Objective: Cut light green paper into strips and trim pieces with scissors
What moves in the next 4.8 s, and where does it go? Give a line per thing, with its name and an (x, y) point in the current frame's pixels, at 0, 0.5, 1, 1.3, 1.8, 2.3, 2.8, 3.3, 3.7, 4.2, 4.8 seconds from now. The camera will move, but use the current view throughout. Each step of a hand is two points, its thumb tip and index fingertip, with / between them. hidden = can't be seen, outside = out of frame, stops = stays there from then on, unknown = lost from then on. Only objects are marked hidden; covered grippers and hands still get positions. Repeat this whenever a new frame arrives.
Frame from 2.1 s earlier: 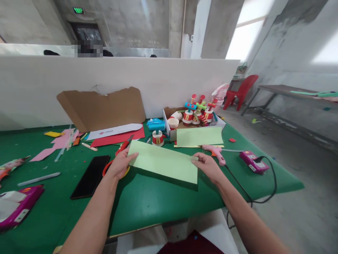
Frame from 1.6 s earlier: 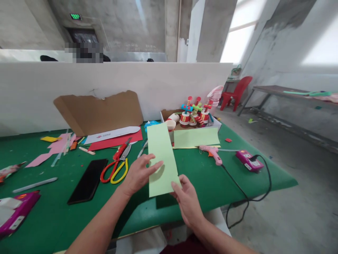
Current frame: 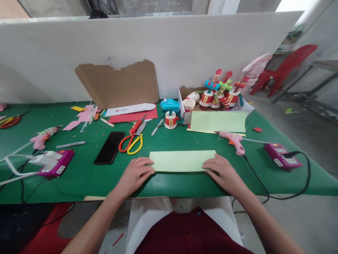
left hand: (152, 170)/(154, 172) (154, 162)/(151, 167) (155, 167)/(154, 168) (169, 174)/(174, 168) (167, 172)/(167, 176) (172, 172)/(170, 178) stops
right hand: (206, 168)/(202, 170) (211, 162)/(215, 168) (208, 167)/(208, 166) (193, 173)/(192, 171) (189, 173)/(189, 177) (188, 173)/(189, 176) (187, 171)/(191, 173) (187, 171)/(191, 174) (187, 171)/(191, 174) stops

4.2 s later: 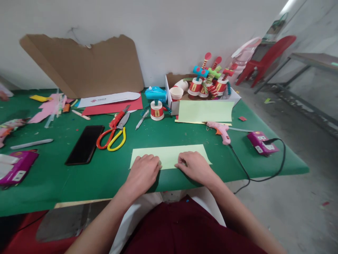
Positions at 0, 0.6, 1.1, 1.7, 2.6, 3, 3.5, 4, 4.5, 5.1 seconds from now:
left hand: (158, 164)/(156, 169) (158, 165)/(156, 171) (158, 164)/(156, 170) (159, 166)/(160, 172) (145, 171)/(149, 172) (133, 163)/(133, 165) (136, 157)/(129, 164) stops
right hand: (175, 164)/(180, 166) (176, 166)/(180, 167) (173, 166)/(176, 167) (174, 166)/(176, 169) (187, 167)/(182, 169) (200, 156)/(199, 157) (198, 152)/(199, 154) (198, 152)/(201, 157) (198, 151)/(201, 156) (199, 153)/(205, 159)

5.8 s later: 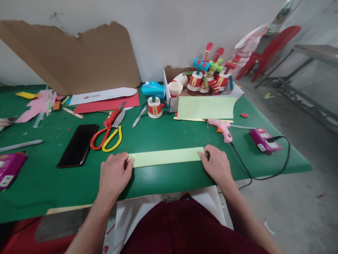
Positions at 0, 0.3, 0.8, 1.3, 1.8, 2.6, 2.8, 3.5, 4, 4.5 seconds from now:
left hand: (132, 158)/(126, 167) (132, 158)/(126, 167) (131, 158)/(127, 159) (142, 163)/(162, 163) (141, 164)/(160, 162) (139, 162)/(160, 164) (139, 162)/(160, 163) (112, 183)/(128, 167) (173, 183)/(168, 155) (136, 179)/(130, 154)
right hand: (200, 152)/(206, 157) (203, 151)/(205, 152) (203, 151)/(199, 151) (202, 151)/(199, 152) (175, 174)/(170, 157) (193, 181)/(190, 156) (193, 171)/(196, 148) (157, 195)/(160, 161) (169, 180)/(165, 160) (193, 169)/(197, 146)

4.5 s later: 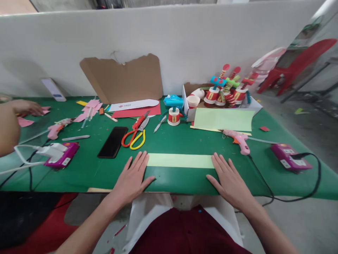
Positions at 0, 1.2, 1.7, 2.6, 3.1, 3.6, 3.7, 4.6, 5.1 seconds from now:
light green paper sheet: (181, 161) (206, 157) (204, 157) (199, 157) (204, 158) stops
red utility knife: (139, 122) (141, 120) (160, 173) (163, 172) (161, 161) (151, 147) (152, 146) (153, 144) (155, 151)
left hand: (154, 177)/(151, 155) (140, 122)/(139, 116) (153, 166)/(158, 166) (155, 169)/(166, 169) (151, 161)/(158, 160) (146, 152)/(150, 145) (148, 150)/(151, 142) (148, 146)/(153, 141) (149, 152)/(158, 147)
right hand: (207, 176)/(211, 155) (180, 150)/(175, 144) (177, 166)/(170, 155) (235, 180)/(220, 167) (191, 157)/(191, 143) (171, 155)/(175, 146) (171, 155)/(175, 147) (171, 155)/(174, 145) (174, 149)/(169, 147)

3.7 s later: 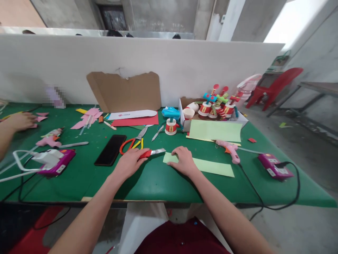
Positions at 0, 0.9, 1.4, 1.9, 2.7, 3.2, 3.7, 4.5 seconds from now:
red utility knife: (149, 153) (150, 152) (152, 158) (153, 159) (155, 160) (152, 160) (152, 156) (145, 159)
scissors with red and yellow handles: (134, 143) (134, 143) (134, 143) (134, 143) (134, 143) (134, 143) (134, 143) (142, 138)
left hand: (145, 157)/(149, 150) (146, 153)/(151, 148) (147, 159)/(155, 155) (147, 161)/(156, 157) (146, 161)/(157, 159) (143, 161)/(153, 158) (144, 158)/(153, 153) (140, 142)/(138, 140)
right hand: (167, 163)/(171, 155) (167, 163)/(170, 153) (171, 157)/(166, 155) (170, 157)/(164, 152) (170, 156)/(164, 152) (170, 156)/(164, 152) (171, 151)/(166, 148) (176, 155)/(171, 150)

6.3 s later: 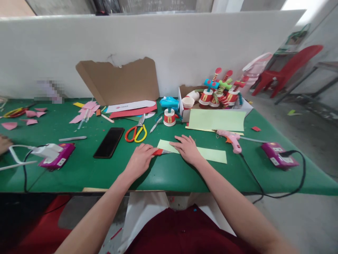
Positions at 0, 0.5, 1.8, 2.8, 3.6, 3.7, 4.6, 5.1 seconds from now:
light green paper sheet: (192, 152) (192, 151) (183, 153) stops
red utility knife: (158, 152) (161, 152) (157, 156) (166, 159) (173, 160) (173, 162) (181, 164) (183, 166)
left hand: (153, 154)/(159, 149) (155, 154)/(161, 151) (152, 158)/(158, 154) (160, 160)/(166, 156) (166, 163)/(172, 158) (166, 164)/(173, 159) (174, 166)/(180, 162) (176, 168)/(184, 163)
right hand: (176, 146)/(170, 143) (176, 146)/(169, 144) (184, 153)/(175, 150) (188, 153)/(175, 149) (204, 156)/(190, 153) stops

